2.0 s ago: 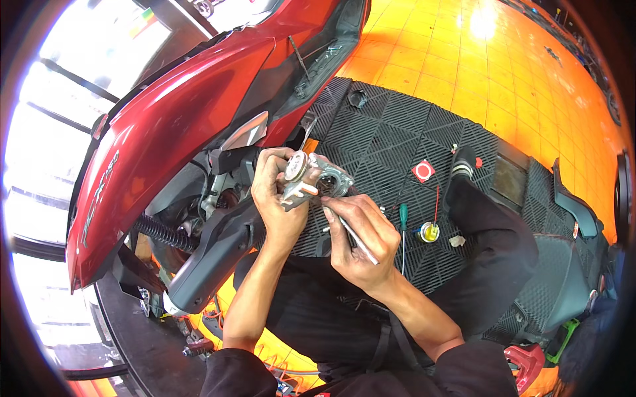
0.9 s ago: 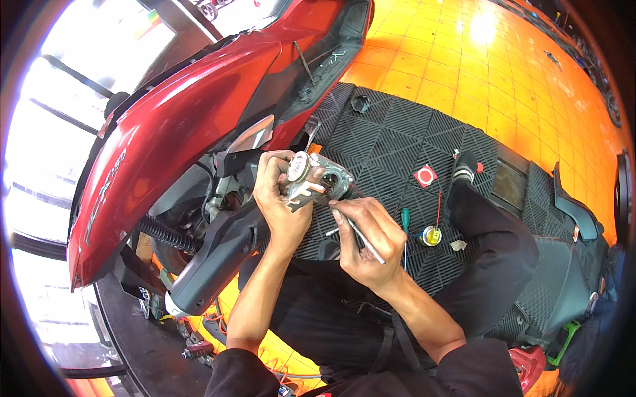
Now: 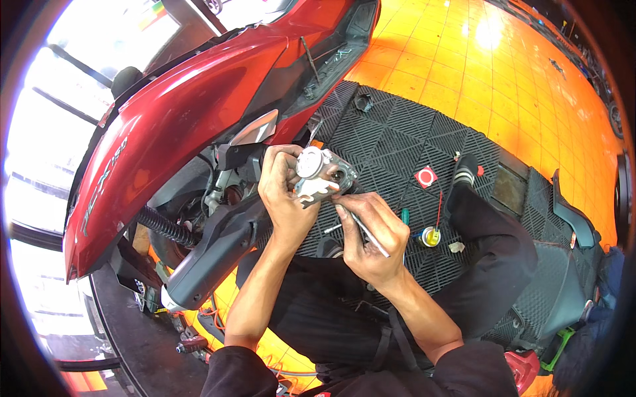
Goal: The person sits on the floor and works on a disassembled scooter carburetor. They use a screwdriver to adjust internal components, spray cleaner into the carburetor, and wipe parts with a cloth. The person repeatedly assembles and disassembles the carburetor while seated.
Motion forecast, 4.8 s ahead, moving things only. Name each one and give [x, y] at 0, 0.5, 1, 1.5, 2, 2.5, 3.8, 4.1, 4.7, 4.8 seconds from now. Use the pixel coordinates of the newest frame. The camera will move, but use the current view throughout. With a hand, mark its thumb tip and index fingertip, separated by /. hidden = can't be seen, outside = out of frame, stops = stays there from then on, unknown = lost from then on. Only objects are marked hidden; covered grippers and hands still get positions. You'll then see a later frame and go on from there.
silver metal carburetor body: [322, 175] [326, 176] [325, 174] [340, 168] [336, 169] [327, 169] [330, 171] [329, 173] [325, 176] [322, 175]
thin silver screwdriver tool: [367, 231] [373, 232] [368, 219] [394, 211] [383, 210] [371, 227] [380, 224] [374, 232] [370, 229] [375, 224]
left hand: [327, 163]/[306, 166] [328, 163]/[310, 168] [328, 166]/[315, 158] [350, 166]/[325, 156] [341, 168]/[319, 157] [334, 160]/[315, 162] [336, 160]/[320, 162] [335, 160]/[319, 162] [339, 169]/[314, 164] [336, 167]/[311, 162]
right hand: [342, 211]/[341, 200] [345, 209]/[344, 200] [350, 206]/[347, 198] [373, 198]/[364, 191] [365, 200]/[357, 194] [348, 210]/[344, 204] [354, 213]/[346, 198] stops

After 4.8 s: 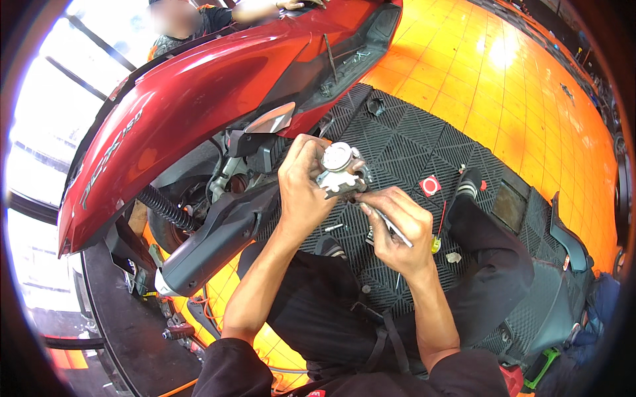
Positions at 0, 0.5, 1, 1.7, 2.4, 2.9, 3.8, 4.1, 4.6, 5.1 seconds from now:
silver metal carburetor body: [342, 171] [349, 168] [339, 164] [331, 167] [335, 174] [339, 168] [356, 166] [351, 160] [367, 153] [383, 167]
thin silver screwdriver tool: [390, 224] [382, 222] [389, 218] [426, 206] [382, 247] [381, 232] hidden hidden hidden hidden
spray can with yellow cap and red straw: [434, 244] [434, 244] [434, 244] [434, 244] [434, 244] [434, 244] [432, 243] [433, 231] [436, 232] [396, 246]
left hand: [356, 165]/[332, 157] [362, 164]/[334, 153] [356, 162]/[325, 152] [339, 156]/[318, 154] [345, 162]/[321, 163] [343, 153]/[327, 154] [351, 159]/[333, 150] [354, 151]/[331, 148] [368, 146]/[352, 139] [385, 161]/[368, 160]
right hand: [368, 212]/[363, 198] [370, 209]/[360, 195] [375, 205]/[368, 194] [406, 192]/[401, 180] [364, 226]/[361, 213] [367, 213]/[364, 201] [420, 253]/[453, 249] [420, 230]/[444, 216] [419, 220]/[435, 196] [380, 250]/[398, 230]

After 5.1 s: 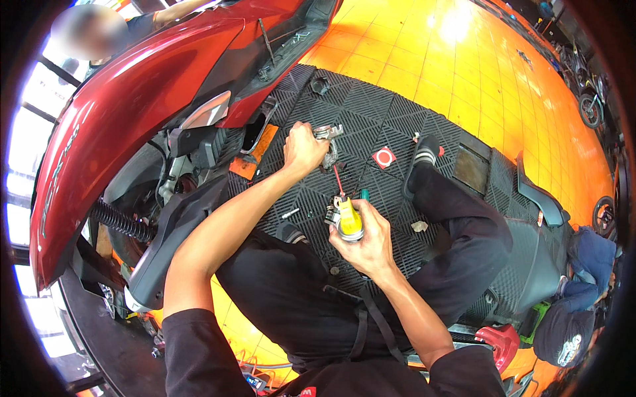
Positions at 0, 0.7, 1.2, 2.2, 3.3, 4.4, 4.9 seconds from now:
silver metal carburetor body: [327, 143] [333, 141] [332, 142] [335, 142] [343, 142] [341, 138] [308, 131]
spray can with yellow cap and red straw: [349, 222] [353, 216] [351, 217] [356, 216] [370, 214] [401, 230] [401, 230]
left hand: [328, 137]/[311, 138] [339, 134]/[317, 136] [339, 134]/[316, 137] [340, 134]/[322, 140] [342, 140]/[333, 129] [328, 134]/[332, 123] [303, 125]/[300, 116]
right hand: [333, 228]/[349, 205] [335, 223]/[352, 202] [334, 223]/[351, 201] [339, 220]/[356, 201] [347, 212]/[365, 199] [431, 234]/[455, 206] [565, 297]/[563, 299]

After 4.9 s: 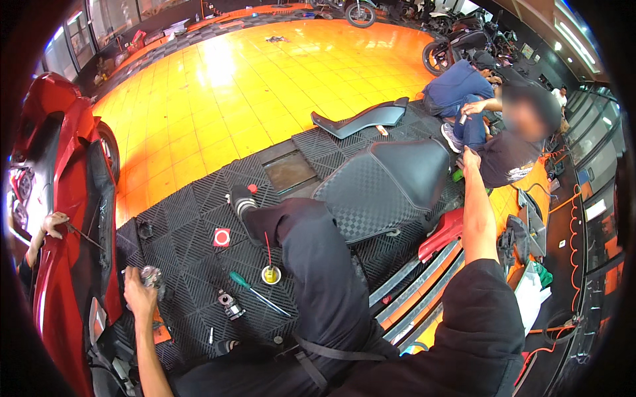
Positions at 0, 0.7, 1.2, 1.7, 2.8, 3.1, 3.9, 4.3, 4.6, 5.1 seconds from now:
silver metal carburetor body: [152, 281] [133, 278] [153, 267] [151, 268] [144, 272] [145, 269] [145, 271] [150, 276] [156, 278] [160, 279]
spray can with yellow cap and red straw: [270, 275] [270, 275] [270, 275] [270, 275] [270, 275] [270, 275] [272, 273] [193, 287] [196, 317] [192, 321]
small slim silver and black device: hidden [421, 139] [69, 224] [43, 228] hidden hidden hidden hidden hidden hidden
left hand: [146, 279]/[139, 276] [131, 279]/[121, 274] [161, 270]/[150, 270] [152, 272]/[143, 273] [143, 277]/[133, 272] [144, 270]/[132, 268] [139, 271]/[133, 273] [147, 273]/[138, 278] [153, 272]/[144, 277] [161, 274]/[148, 278]
right hand: [463, 144]/[464, 147] [421, 129]/[417, 135] [70, 224]/[69, 215] [43, 236]/[43, 223] [141, 275]/[139, 260] [140, 269]/[141, 255] [268, 268]/[284, 251] [211, 261]/[210, 237] [206, 312]/[200, 296] [197, 324]/[194, 308]

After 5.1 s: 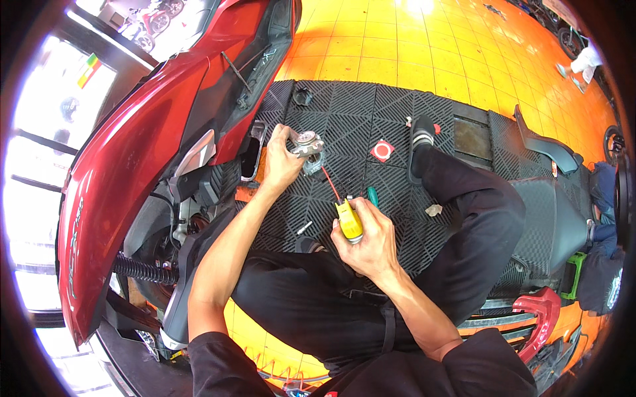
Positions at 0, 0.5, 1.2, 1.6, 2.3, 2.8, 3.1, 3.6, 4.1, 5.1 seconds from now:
silver metal carburetor body: [309, 151] [311, 153] [326, 156] [342, 153] [340, 157] [342, 158] [342, 158] [341, 154] stops
spray can with yellow cap and red straw: [351, 225] [351, 227] [366, 227] [375, 228] [371, 227] [371, 225] [374, 223] [374, 221] [374, 224] [367, 229]
left hand: [315, 147]/[295, 143] [318, 148]/[297, 144] [333, 149]/[321, 141] [349, 149]/[341, 138] [344, 146]/[335, 141] [347, 147]/[335, 149] [346, 148]/[330, 147] [341, 148]/[329, 144] [336, 150]/[332, 136] [339, 144]/[324, 140]
right hand: [336, 225]/[348, 208] [336, 227]/[347, 211] [349, 229]/[361, 207] [359, 228]/[372, 205] [356, 229]/[370, 206] [354, 228]/[370, 204] [358, 222]/[372, 203] [360, 218]/[371, 207] [361, 218]/[371, 209] [354, 227]/[364, 214]

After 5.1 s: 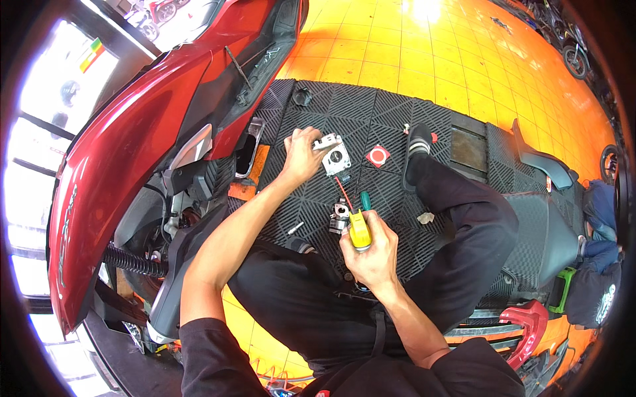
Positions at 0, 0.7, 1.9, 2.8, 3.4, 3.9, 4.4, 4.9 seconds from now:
silver metal carburetor body: [333, 155] [331, 155] [332, 157] [328, 149] [338, 152] [345, 160] [352, 161] [351, 165]
spray can with yellow cap and red straw: [360, 234] [356, 235] [364, 232] [380, 216] [390, 220] [383, 228] [383, 228] hidden
left hand: [336, 146]/[321, 142] [335, 144]/[314, 142] [332, 158]/[328, 142] [333, 141]/[320, 135] [347, 152]/[333, 135] [337, 160]/[333, 145] [339, 165]/[338, 149] [346, 166]/[338, 154]
right hand: [346, 231]/[357, 218] [342, 232]/[353, 216] [349, 227]/[359, 215] [371, 209]/[383, 199] [385, 219]/[403, 203] [321, 221]/[329, 224] [311, 210]/[321, 208] [323, 215]/[332, 215]

